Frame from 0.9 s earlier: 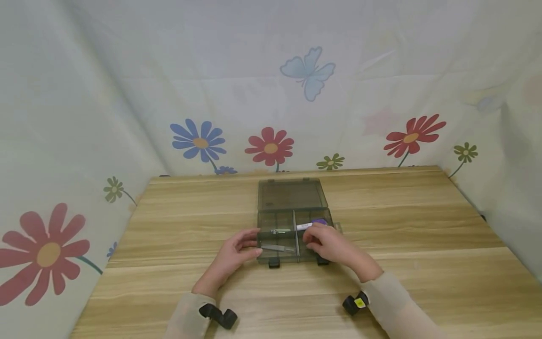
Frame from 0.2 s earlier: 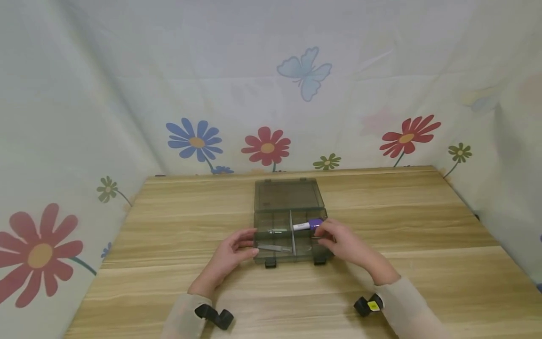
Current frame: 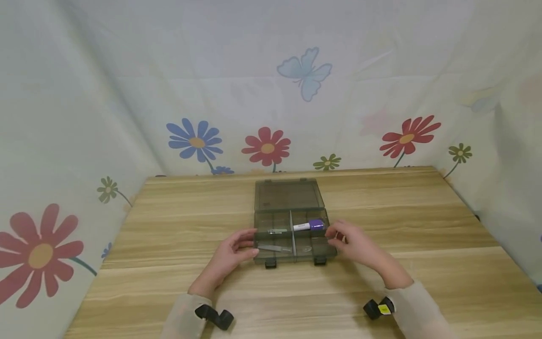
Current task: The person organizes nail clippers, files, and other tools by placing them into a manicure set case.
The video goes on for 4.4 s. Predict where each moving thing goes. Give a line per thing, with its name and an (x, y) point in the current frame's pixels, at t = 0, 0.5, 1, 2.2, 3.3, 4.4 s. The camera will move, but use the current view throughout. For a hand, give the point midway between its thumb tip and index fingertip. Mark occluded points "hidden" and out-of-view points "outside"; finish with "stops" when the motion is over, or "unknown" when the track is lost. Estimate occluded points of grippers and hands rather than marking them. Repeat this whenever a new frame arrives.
thin stick-like manicure tool: (320, 238) (347, 240) (384, 241) (394, 255) (385, 250) (359, 233)
right hand: (321, 237) (347, 239) (379, 237) (395, 257) (387, 251) (359, 230)

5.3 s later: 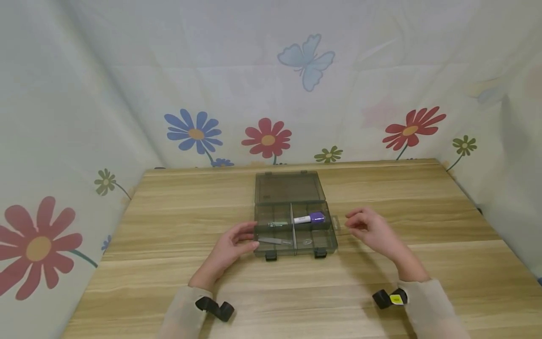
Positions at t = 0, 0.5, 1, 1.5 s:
right hand: (341, 227) (333, 226) (326, 226) (321, 228)

